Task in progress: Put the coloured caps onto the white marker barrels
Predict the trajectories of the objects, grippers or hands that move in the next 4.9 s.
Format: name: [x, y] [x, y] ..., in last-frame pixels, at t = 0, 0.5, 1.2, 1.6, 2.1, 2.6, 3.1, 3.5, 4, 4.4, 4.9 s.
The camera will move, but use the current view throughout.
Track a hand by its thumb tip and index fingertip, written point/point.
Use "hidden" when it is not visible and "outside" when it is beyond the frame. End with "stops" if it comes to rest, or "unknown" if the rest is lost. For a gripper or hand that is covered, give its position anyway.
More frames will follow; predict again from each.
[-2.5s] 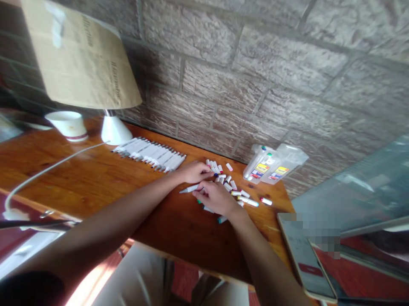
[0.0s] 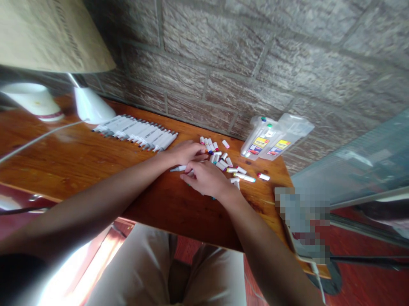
right hand: [182, 176]/[186, 176] [182, 176]/[186, 177] [182, 175]/[186, 176] [181, 176]/[187, 176] [180, 175]/[186, 176] [180, 175]/[186, 175] [179, 174]/[186, 174] [174, 176]/[181, 176] [177, 181]/[179, 181] [184, 177]/[184, 179] [183, 178]/[183, 179]

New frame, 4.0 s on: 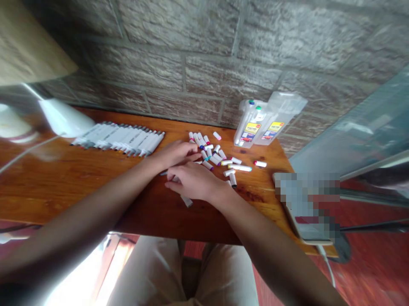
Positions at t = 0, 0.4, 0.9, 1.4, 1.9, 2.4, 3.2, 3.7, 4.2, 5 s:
right hand: [167, 184]/[170, 183] [175, 178]/[175, 180] [174, 179]/[175, 181] [174, 180]/[175, 180] [174, 179]/[175, 181] [174, 180]/[175, 181] [173, 180]/[174, 181] [170, 183]/[173, 183] [169, 183]/[172, 183] [167, 186]/[171, 184]

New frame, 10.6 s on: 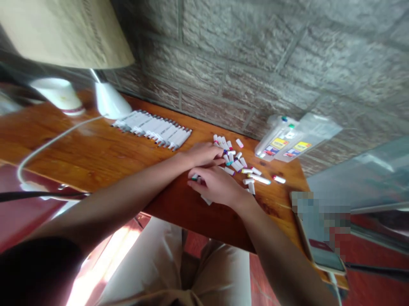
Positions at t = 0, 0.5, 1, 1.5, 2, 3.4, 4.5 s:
white marker barrel: hidden [198, 166] [213, 167] [201, 169] [200, 172] stops
left hand: [224, 162]/[216, 162] [223, 161]/[216, 162] [221, 162]/[215, 164] [220, 163]/[213, 166] [216, 163]/[213, 165] [216, 162]/[213, 165] [204, 172]/[201, 170]
right hand: [190, 183]/[191, 182] [197, 183]/[195, 178] [218, 180]/[222, 175] [215, 172]/[221, 178] [208, 173]/[216, 179] [207, 173]/[215, 179] [206, 173]/[219, 183]

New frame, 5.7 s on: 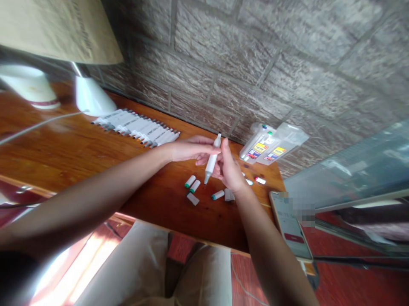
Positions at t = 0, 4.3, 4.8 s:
white marker barrel: [213, 158] [212, 169] [211, 168]
left hand: [223, 154]/[216, 156] [225, 160]/[208, 168] [225, 158]/[209, 169]

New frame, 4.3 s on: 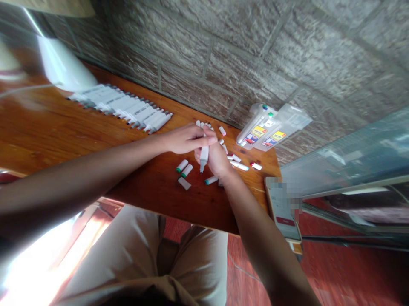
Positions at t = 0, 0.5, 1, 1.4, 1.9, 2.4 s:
white marker barrel: [204, 153] [203, 152] [203, 152] [195, 154] stops
left hand: [218, 143]/[201, 152] [219, 140]/[202, 154] [216, 140]/[197, 156] [218, 141]/[203, 157] [218, 140]/[204, 160] [219, 142]/[203, 163]

